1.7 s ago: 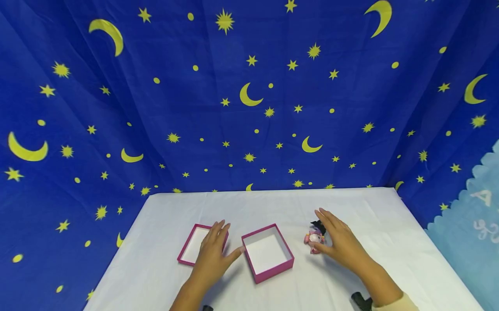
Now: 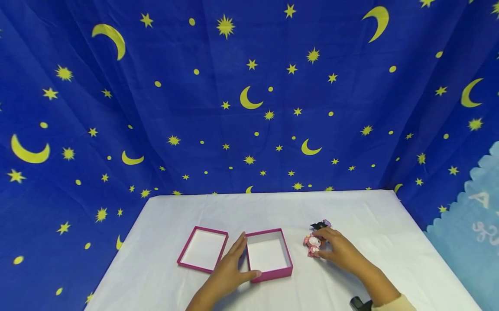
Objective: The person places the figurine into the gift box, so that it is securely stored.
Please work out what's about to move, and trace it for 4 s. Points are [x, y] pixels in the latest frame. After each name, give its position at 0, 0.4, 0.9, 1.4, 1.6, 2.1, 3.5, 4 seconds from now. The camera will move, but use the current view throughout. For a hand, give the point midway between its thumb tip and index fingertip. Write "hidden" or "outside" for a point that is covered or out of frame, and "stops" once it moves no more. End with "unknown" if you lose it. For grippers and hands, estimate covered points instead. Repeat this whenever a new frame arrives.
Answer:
pink and white figurine: [313, 244] [311, 245] [304, 238] [295, 238] [289, 240] [280, 241] [266, 251] [266, 252]
right hand: [313, 243] [311, 244] [303, 239] [294, 239] [288, 240] [279, 242] [265, 250] [265, 252]

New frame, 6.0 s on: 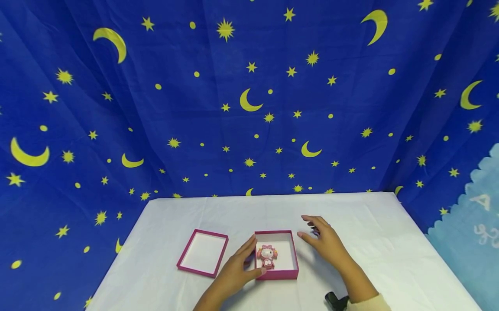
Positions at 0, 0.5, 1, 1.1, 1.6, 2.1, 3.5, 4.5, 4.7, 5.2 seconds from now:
black and purple figurine: [317, 229] [317, 229] [323, 229] [323, 229] [321, 231] [321, 231] [314, 226] [308, 229] [305, 231] [299, 235]
right hand: [297, 225] [311, 222] [319, 223] [318, 225] [317, 233] [318, 234] [311, 224] [308, 222] [303, 224] [293, 236]

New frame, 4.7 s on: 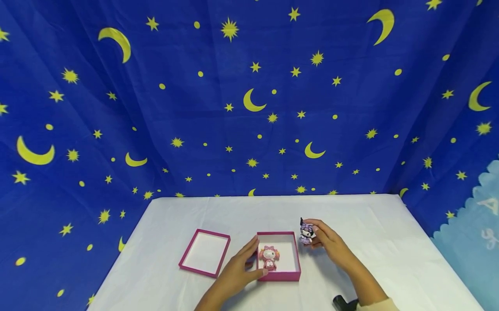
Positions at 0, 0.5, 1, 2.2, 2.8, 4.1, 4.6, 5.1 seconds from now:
black and purple figurine: [308, 232] [302, 236] [292, 243] [285, 253] stops
left hand: [261, 254] [261, 254] [261, 255] [261, 254] [261, 254] [230, 242] [225, 249] [222, 254]
right hand: [306, 225] [296, 238] [286, 244] [283, 254] [282, 256] [287, 250] [287, 251] unknown

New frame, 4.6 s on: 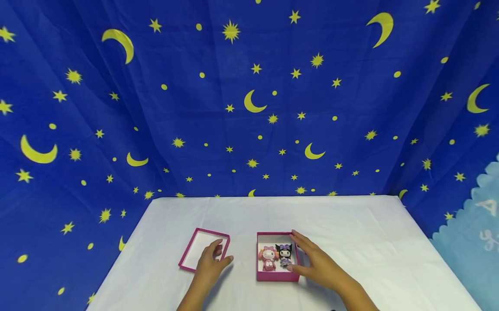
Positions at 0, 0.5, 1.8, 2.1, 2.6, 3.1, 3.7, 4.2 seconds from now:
magenta box lid: [205, 251] [204, 250] [214, 243] [217, 243] [229, 240] [245, 243] [257, 244] [266, 245]
left hand: [225, 249] [222, 254] [215, 236] [221, 235] [213, 228] [221, 231] [237, 235] [248, 239]

